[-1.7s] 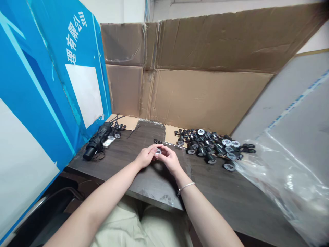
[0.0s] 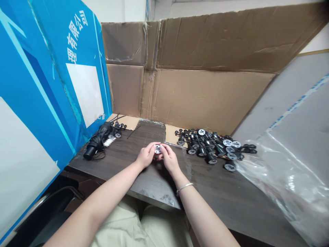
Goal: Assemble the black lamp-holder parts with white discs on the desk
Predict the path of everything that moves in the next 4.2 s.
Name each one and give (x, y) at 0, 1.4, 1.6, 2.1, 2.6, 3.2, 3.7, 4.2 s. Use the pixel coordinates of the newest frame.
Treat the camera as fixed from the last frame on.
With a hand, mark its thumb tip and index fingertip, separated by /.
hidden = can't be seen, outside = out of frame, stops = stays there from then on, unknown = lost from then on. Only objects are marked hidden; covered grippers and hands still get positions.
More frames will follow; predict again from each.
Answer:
left hand: (155, 147)/(159, 144) (159, 154)/(162, 145) (159, 155)/(162, 145) stops

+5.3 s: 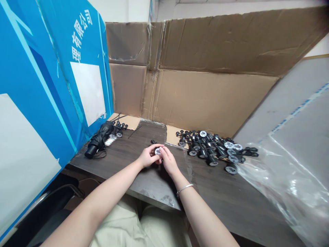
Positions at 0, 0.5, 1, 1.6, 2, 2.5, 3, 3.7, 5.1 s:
black candelabra-shaped lamp holder: (155, 148) (157, 147) (157, 146) (157, 145) (156, 146) (156, 146) (145, 132) (119, 128) (116, 130)
white round disc insert: (158, 151) (160, 151) (159, 152) (159, 150) (159, 150) (158, 150) (148, 143) hidden hidden
left hand: (163, 157)/(164, 147) (162, 158)/(165, 148) (161, 158)/(164, 148) (160, 156)/(163, 146) (160, 159)/(163, 145) (158, 157)/(162, 145) (153, 147)/(152, 138) (121, 135)/(119, 129) (118, 133)/(116, 131)
right hand: (160, 148)/(157, 150) (157, 150)/(157, 150) (157, 151)/(157, 150) (156, 150)/(157, 147) (156, 153)/(157, 146) (156, 153)/(156, 146) (158, 151)/(159, 141) (154, 155)/(154, 149) (178, 158)/(178, 159)

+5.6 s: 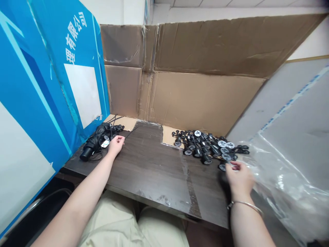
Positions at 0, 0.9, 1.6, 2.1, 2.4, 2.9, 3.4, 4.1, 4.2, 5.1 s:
black lamp holder with white disc: (226, 163) (234, 157) (248, 164) (242, 162) (238, 159) (238, 157) (238, 158) (234, 159) stops
left hand: (125, 138)/(124, 140) (125, 139)/(125, 141) (125, 139)/(125, 141) (126, 140)/(125, 141) (125, 140)/(125, 141) (126, 140)/(125, 141) (123, 138)/(122, 138) (115, 141)/(115, 136) (113, 141)/(115, 136) (114, 143)/(114, 142)
right hand: (227, 165)/(229, 163) (226, 162)/(230, 159) (260, 172)/(253, 169) unknown

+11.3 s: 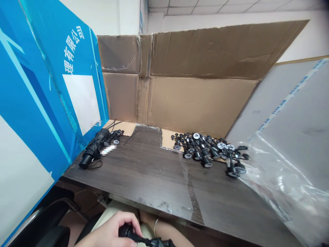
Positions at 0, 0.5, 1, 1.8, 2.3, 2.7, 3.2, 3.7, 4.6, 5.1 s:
black candelabra-shaped lamp holder: (144, 239) (148, 183) (150, 153) (151, 150) (151, 149) (151, 149) stops
white round disc insert: hidden hidden (159, 230) (163, 153) (163, 152) (160, 153) stops
left hand: outside/(137, 237) (141, 185)/(145, 185) (149, 149)/(151, 151) (154, 148)/(156, 147) (156, 151)/(157, 147) (156, 150)/(157, 146) (156, 150)/(159, 147) (157, 151)/(159, 147) (160, 156)/(160, 148) (159, 155)/(159, 149)

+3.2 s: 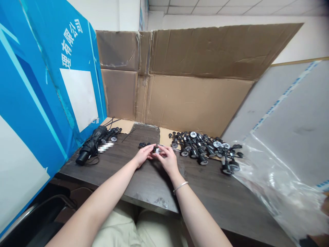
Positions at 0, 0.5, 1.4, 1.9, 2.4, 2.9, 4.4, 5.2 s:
left hand: (154, 147)/(157, 145) (155, 149)/(157, 145) (157, 153)/(158, 145) (157, 153)/(157, 146) (155, 150)/(156, 144) stops

